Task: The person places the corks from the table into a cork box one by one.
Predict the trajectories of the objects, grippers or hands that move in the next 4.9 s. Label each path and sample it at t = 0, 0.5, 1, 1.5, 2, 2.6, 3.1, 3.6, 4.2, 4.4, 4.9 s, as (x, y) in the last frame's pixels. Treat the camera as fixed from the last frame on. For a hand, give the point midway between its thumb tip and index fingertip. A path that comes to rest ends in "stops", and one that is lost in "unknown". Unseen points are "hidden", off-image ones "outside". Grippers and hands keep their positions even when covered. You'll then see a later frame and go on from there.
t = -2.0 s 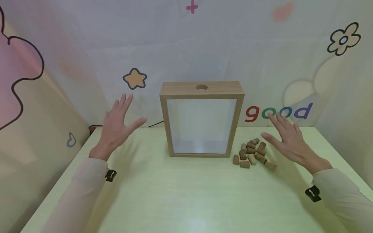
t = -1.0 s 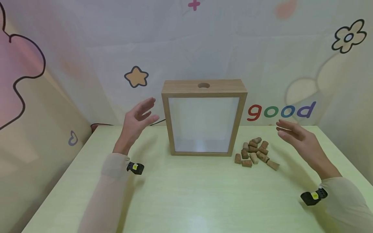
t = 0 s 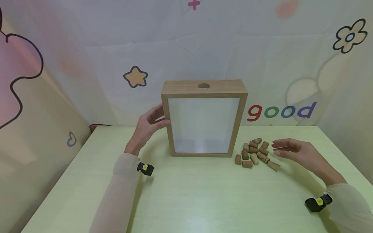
long pale cork: (274, 166) (274, 166) (274, 166) (273, 165) (274, 165) (276, 154) (274, 123) (270, 91) (237, 75) (228, 76) (209, 76)
right hand: (271, 145) (271, 152) (271, 158) (271, 161) (271, 162) (273, 151) (273, 123) (270, 92) (243, 75) (234, 75) (215, 74)

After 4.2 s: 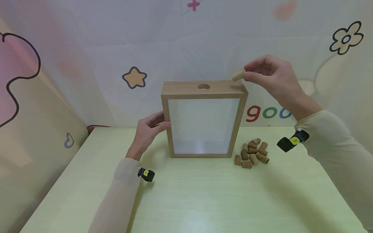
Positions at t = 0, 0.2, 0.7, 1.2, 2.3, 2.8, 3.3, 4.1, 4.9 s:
long pale cork: (238, 76) (229, 77) (210, 77) (204, 80) (199, 141) stops
right hand: (243, 76) (233, 76) (215, 75) (208, 78) (228, 76) (258, 96) (261, 124) (262, 135) (262, 147)

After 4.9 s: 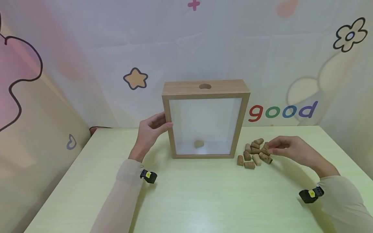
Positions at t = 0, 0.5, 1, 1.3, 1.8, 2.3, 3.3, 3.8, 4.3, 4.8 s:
brown cork with dark markings: (266, 158) (265, 158) (265, 158) (265, 157) (264, 149) (269, 113) (228, 73) (209, 81) (206, 85) (191, 146)
right hand: (264, 147) (262, 153) (263, 155) (263, 154) (262, 146) (267, 113) (232, 74) (212, 78) (207, 83) (206, 84)

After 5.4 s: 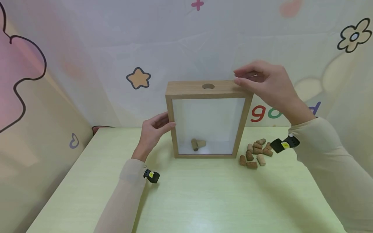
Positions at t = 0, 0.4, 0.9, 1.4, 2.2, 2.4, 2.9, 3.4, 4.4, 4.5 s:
short brown cork: (268, 153) (268, 153) (268, 153) (268, 153) (268, 153) (268, 155) (269, 148) (266, 112) (227, 67) (224, 68)
right hand: (234, 81) (258, 96) (270, 119) (267, 131) (262, 147) (262, 150) (263, 144) (263, 111) (228, 71) (224, 72)

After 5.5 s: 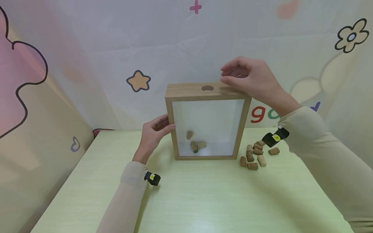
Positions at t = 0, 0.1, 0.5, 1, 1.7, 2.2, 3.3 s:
short reddish-brown cork: (274, 151) (274, 151) (274, 151) (274, 151) (274, 151) (274, 153) (265, 87)
right hand: (222, 79) (231, 78) (259, 98) (268, 126) (268, 147) (267, 149) (262, 88)

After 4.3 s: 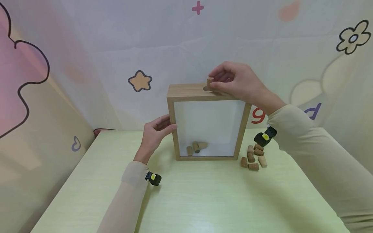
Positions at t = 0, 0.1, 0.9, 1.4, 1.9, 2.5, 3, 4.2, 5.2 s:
short reddish-brown cork: (210, 83) (210, 84) (211, 150) stops
tan cork with pale end: (263, 143) (263, 143) (263, 143) (263, 143) (263, 143) (263, 143) (263, 142) (267, 107) (223, 78)
right hand: (211, 84) (211, 86) (237, 84) (258, 105) (260, 125) (257, 138) (259, 141) (263, 108) (222, 81)

